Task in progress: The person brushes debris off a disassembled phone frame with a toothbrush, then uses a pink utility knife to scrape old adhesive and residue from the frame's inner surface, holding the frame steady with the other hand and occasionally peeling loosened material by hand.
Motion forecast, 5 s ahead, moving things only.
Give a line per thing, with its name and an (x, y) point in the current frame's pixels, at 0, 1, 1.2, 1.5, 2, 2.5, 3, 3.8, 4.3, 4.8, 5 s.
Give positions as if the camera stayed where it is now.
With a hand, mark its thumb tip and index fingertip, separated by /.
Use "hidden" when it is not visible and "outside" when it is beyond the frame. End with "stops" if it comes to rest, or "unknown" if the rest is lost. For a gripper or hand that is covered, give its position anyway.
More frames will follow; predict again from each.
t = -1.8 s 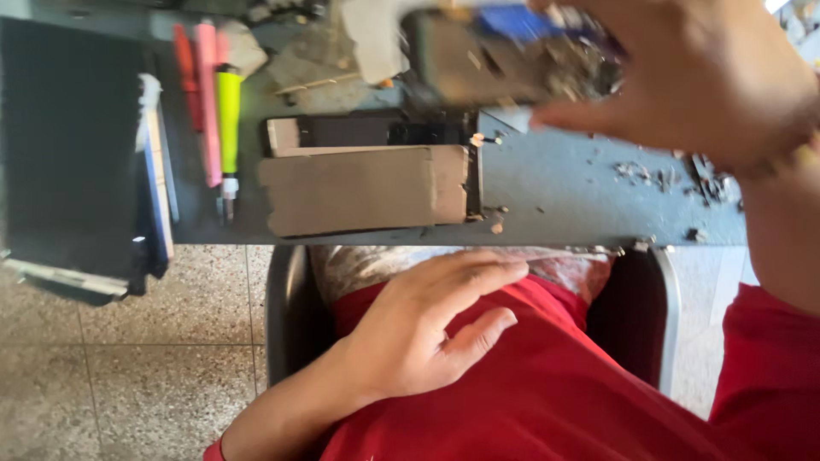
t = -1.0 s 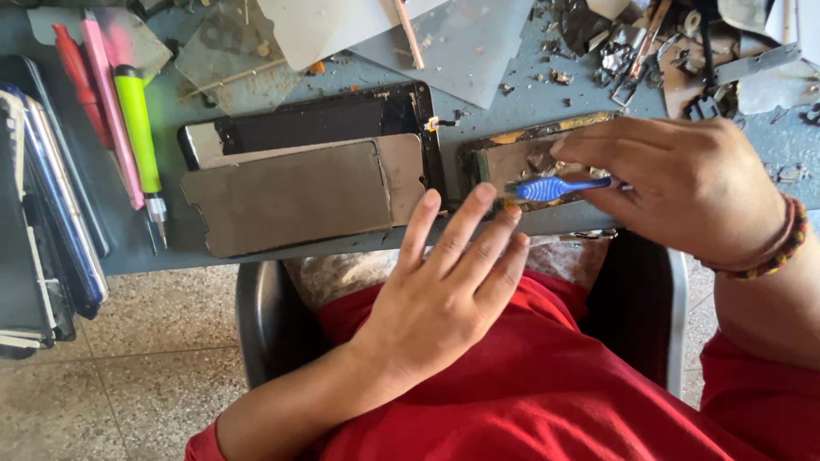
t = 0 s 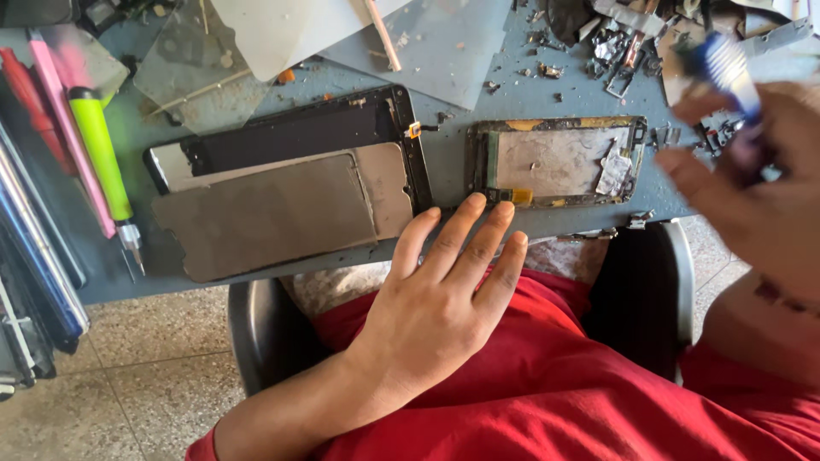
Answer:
phone frame with yellow adhesive: (557, 163) (557, 163) (557, 163) (559, 152) (561, 150) (563, 148) (557, 148) (557, 148) (557, 148) (557, 148) (554, 142)
blue and pink toothbrush: (747, 118) (762, 70) (770, 64) (712, 73) (686, 85) stops
dark grey phone-sized film sheet: (266, 218) (266, 218) (266, 218) (266, 218) (252, 223) (238, 228) (252, 232) stops
left hand: (498, 279)/(510, 241) (500, 263)/(520, 232) (499, 254)/(514, 219) (506, 258)/(504, 200) (488, 241)/(470, 188) (501, 248)/(465, 181) (492, 253)/(480, 183) (491, 258)/(486, 183) (486, 332)/(519, 302) (487, 252)/(483, 200) (490, 253)/(485, 199)
right hand: (673, 160)/(699, 117) (752, 127)/(756, 96) (769, 112)/(763, 85) (726, 119)/(737, 82) (569, 185)/(573, 171) (515, 209)/(509, 181) (535, 213)/(535, 184) (605, 336)/(606, 332) (615, 316)/(625, 313) (592, 151)/(595, 125) (566, 168)/(564, 149)

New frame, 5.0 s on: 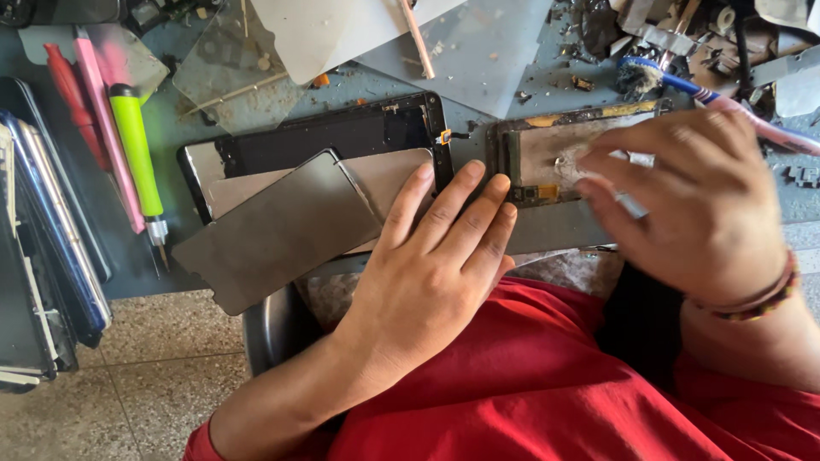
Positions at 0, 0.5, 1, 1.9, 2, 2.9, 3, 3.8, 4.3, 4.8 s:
pink utility knife: (109, 132) (109, 132) (109, 132) (109, 132) (109, 132) (103, 84) (100, 68) (122, 58) (89, 122) (624, 269)
left hand: (508, 263)/(505, 208) (509, 257)/(508, 208) (508, 252)/(511, 209) (504, 253)/(522, 208) (504, 260)/(519, 215) (170, 129)/(122, 64) (157, 128)/(111, 60) (171, 84)/(164, 75) (250, 191)/(244, 135) (587, 319)/(626, 296)
right hand: (587, 180)/(587, 161) (563, 207)/(526, 180) (588, 195)/(542, 161) (596, 196)/(566, 183) (597, 194)/(569, 181) (557, 195)/(554, 186) (554, 197)/(551, 185) (546, 204)/(538, 186) (560, 196)/(555, 171) (593, 314)/(603, 265)

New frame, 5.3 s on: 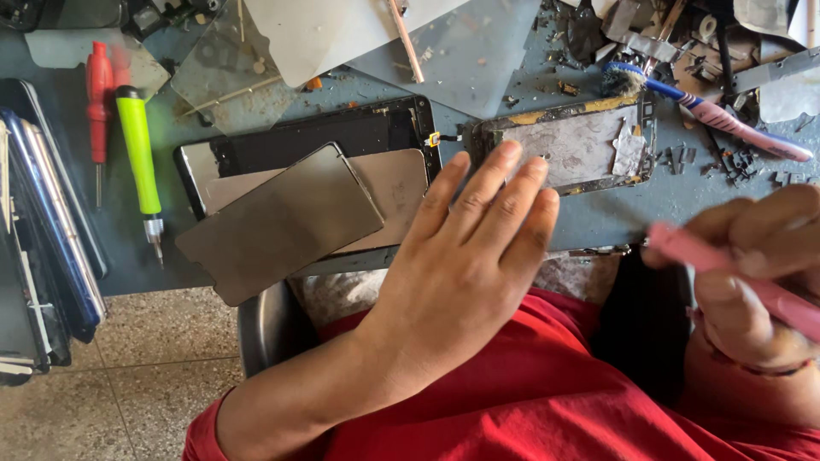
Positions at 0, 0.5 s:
pink utility knife: (756, 288) (675, 261)
right hand: (711, 271)/(741, 248) (599, 216)/(634, 209)

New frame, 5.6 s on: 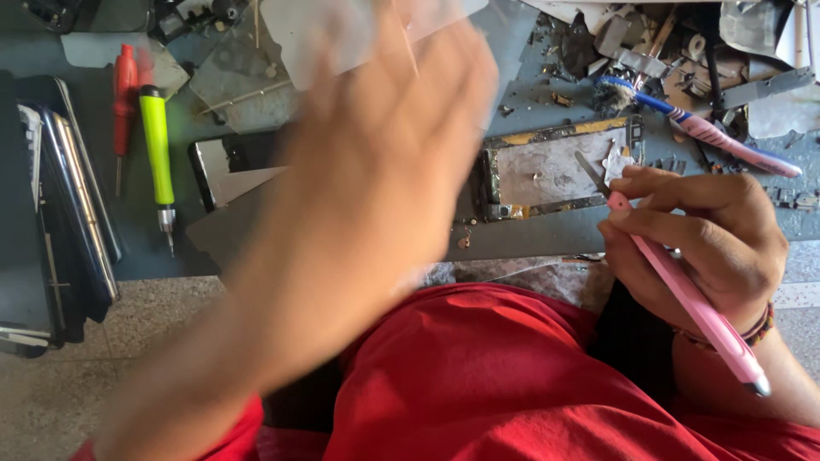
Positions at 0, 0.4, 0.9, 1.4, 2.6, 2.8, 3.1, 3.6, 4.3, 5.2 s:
pink utility knife: (676, 282) (640, 294) (596, 273) (620, 289) (616, 276) (640, 289) hidden hidden hidden (647, 301)
right hand: (604, 217)/(620, 214) (572, 231)/(588, 226) (553, 219)/(553, 212) (563, 218)/(577, 219) (566, 216)/(568, 211) (575, 228)/(589, 217) (657, 364)/(700, 350) (696, 411)/(740, 401) (725, 415)/(765, 408) (612, 259)/(620, 265)

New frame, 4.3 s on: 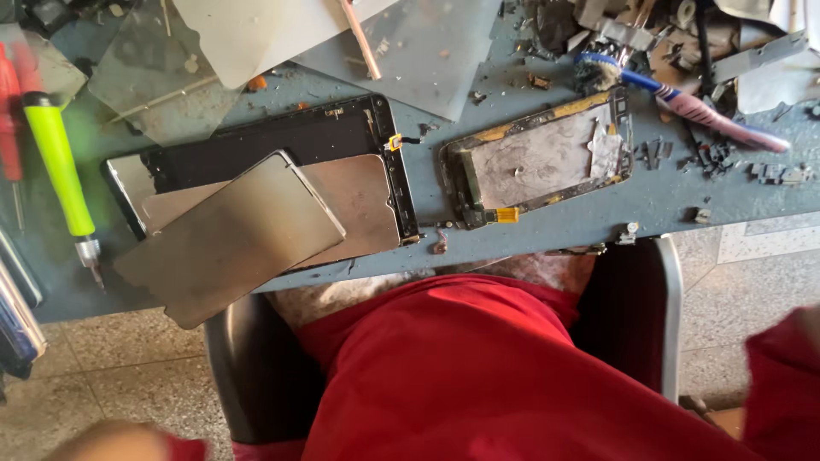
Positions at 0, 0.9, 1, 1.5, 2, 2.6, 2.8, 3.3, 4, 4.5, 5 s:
pink utility knife: hidden (630, 285) (652, 279) (642, 228) (671, 204) (754, 183) (753, 206) (666, 288) (588, 267) (641, 290) (652, 309)
left hand: (351, 348)/(350, 287) (515, 270)/(540, 207) (511, 269)/(538, 206) (513, 267)/(542, 203) (518, 263)/(543, 201) (514, 265)/(545, 202) (517, 274)/(549, 217) (495, 264)/(520, 203) (505, 259)/(522, 203) stops
right hand: (709, 393)/(748, 386) (593, 242)/(603, 249) (611, 231)/(627, 238) (591, 200)/(615, 177) (637, 158)/(653, 155) (730, 129)/(739, 126) (727, 170)/(724, 166) (632, 223)/(652, 234) (536, 225)/(563, 221) (602, 230)/(615, 229) (603, 243)/(635, 249)

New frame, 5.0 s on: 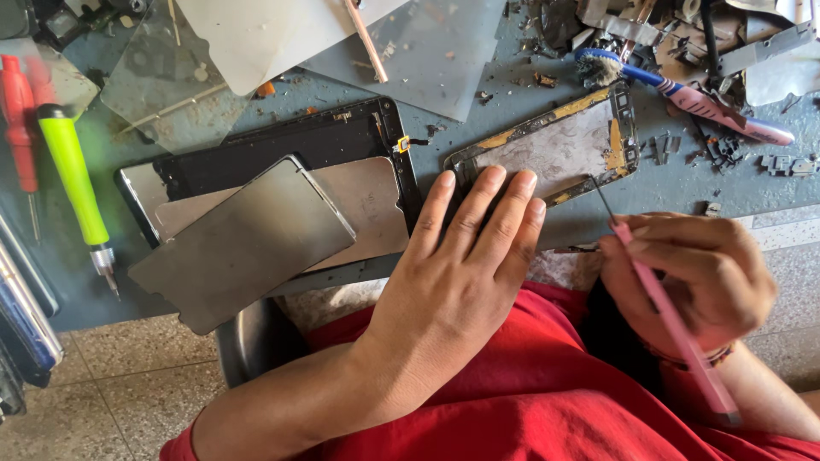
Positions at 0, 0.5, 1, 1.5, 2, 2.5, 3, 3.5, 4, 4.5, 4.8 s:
pink utility knife: (664, 305) (632, 307) (631, 291) (639, 283) (635, 277) (638, 269) (626, 264) (623, 276) (610, 269) (614, 257) (629, 244)
right hand: (612, 240)/(644, 245) (586, 248)/(604, 257) (576, 241)/(595, 249) (584, 234)/(602, 251) (583, 223)/(602, 246) (585, 222)/(602, 227) (575, 224)/(590, 219) (572, 237)/(591, 238) (570, 217)/(579, 237) (582, 209)/(583, 235) (586, 204)/(587, 207)

